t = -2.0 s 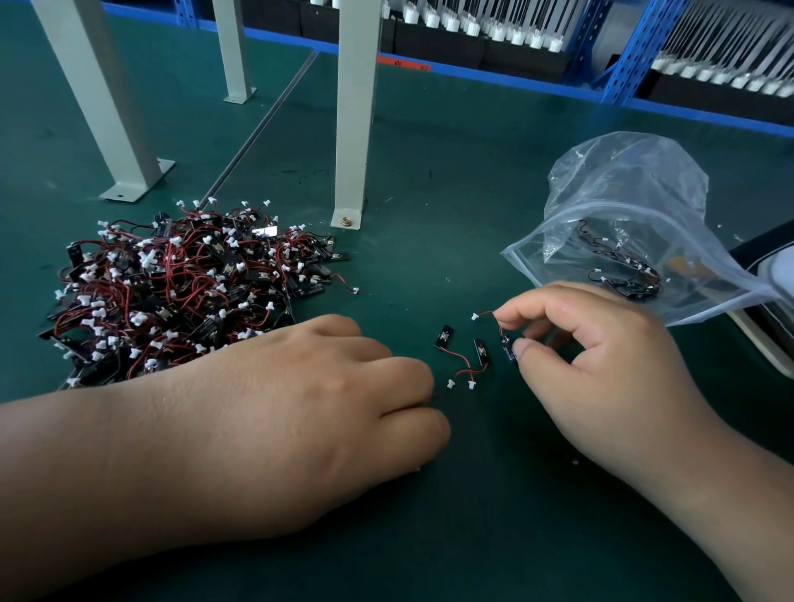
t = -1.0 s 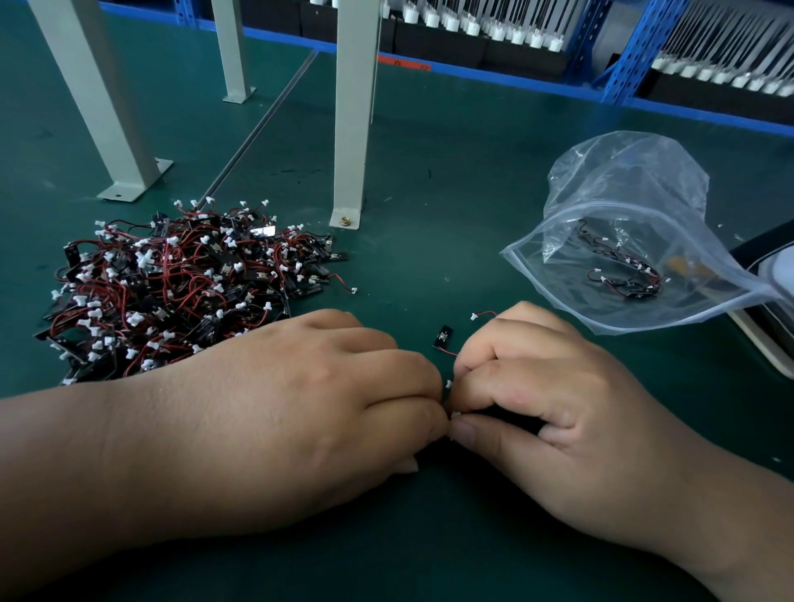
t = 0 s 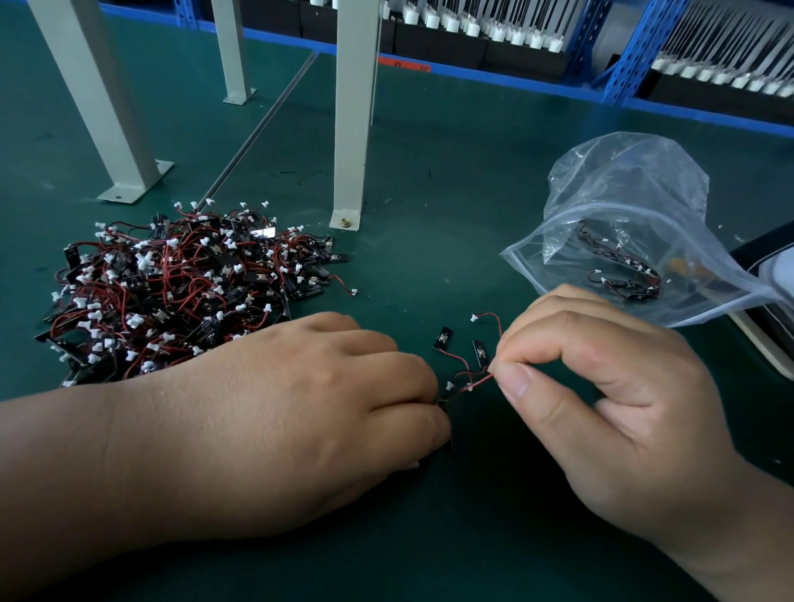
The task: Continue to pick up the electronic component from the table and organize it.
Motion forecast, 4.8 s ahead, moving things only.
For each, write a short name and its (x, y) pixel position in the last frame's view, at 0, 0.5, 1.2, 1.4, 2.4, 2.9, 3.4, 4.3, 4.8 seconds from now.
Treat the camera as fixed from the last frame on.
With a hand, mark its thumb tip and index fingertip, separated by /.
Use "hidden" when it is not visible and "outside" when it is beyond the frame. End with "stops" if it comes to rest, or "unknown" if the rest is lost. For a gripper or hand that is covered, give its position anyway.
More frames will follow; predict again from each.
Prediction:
small black circuit board with red wire: (462, 390) (473, 376) (494, 334) (488, 324) (533, 321) (524, 341) (548, 361) hidden hidden
small black circuit board with red wire: hidden (446, 427) (442, 423) (439, 426) (449, 420) (449, 420) (452, 420) (455, 399) (459, 390)
left hand: (420, 435)/(434, 420) (411, 430)/(428, 424) (416, 443)/(420, 429) (417, 442)/(420, 429) (418, 440)/(434, 429) (416, 444)/(433, 431) (417, 446)/(440, 434) (410, 445)/(449, 406) unknown
right hand: (505, 355)/(504, 383) (548, 328)/(537, 362) (562, 310)/(538, 309) (553, 305)/(532, 298) (554, 290)/(549, 293) (545, 300)/(540, 308) (540, 302)/(543, 311) (466, 409)/(460, 395) (473, 397)/(450, 384)

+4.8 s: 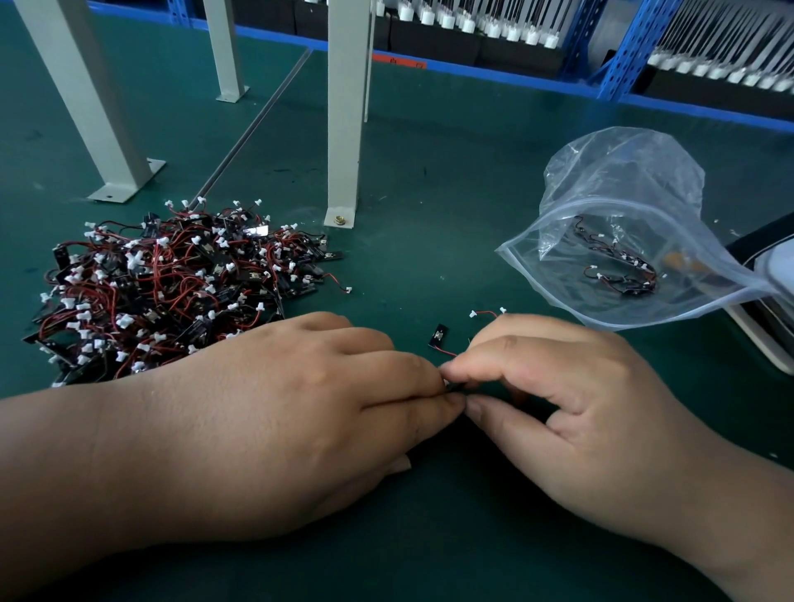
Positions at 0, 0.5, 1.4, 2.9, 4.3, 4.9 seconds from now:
small black circuit board with red wire: (454, 387) (457, 379) (466, 399) (501, 300) (513, 331) (520, 356)
right hand: (469, 395)/(444, 382) (471, 372)/(470, 381) (498, 350)/(497, 358) (544, 300)/(530, 329) (509, 329)/(523, 330) (533, 349)/(506, 310)

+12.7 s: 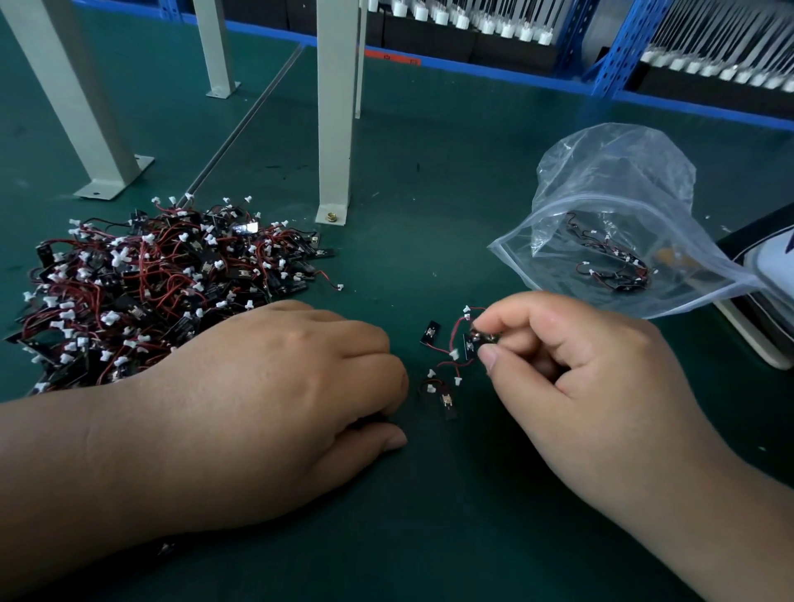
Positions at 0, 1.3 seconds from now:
small black circuit board with red wire: (481, 339) (479, 402)
left hand: (350, 464)/(354, 445) (383, 444)/(352, 406)
right hand: (482, 355)/(478, 344) (475, 380)/(478, 343)

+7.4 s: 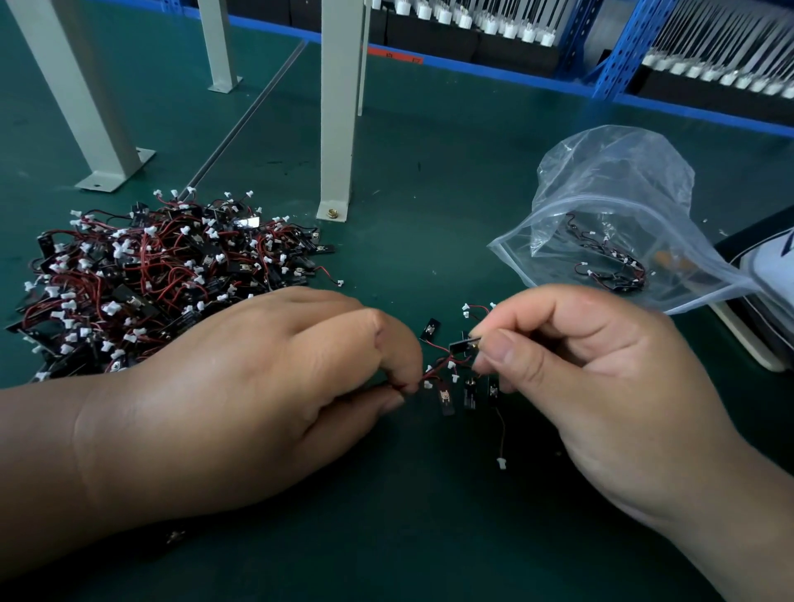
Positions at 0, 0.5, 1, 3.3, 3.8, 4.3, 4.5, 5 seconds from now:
small black circuit board with red wire: (462, 348) (475, 343) (533, 399) hidden (527, 403) stops
small black circuit board with red wire: hidden hidden hidden (422, 390) (561, 375) (554, 404) stops
right hand: (485, 347)/(474, 342) (499, 329)/(479, 326) (526, 379)/(513, 378) (456, 373)/(465, 388) (570, 355)/(557, 348) (553, 358)/(547, 366) (558, 350)/(544, 340) (539, 351)/(507, 305)

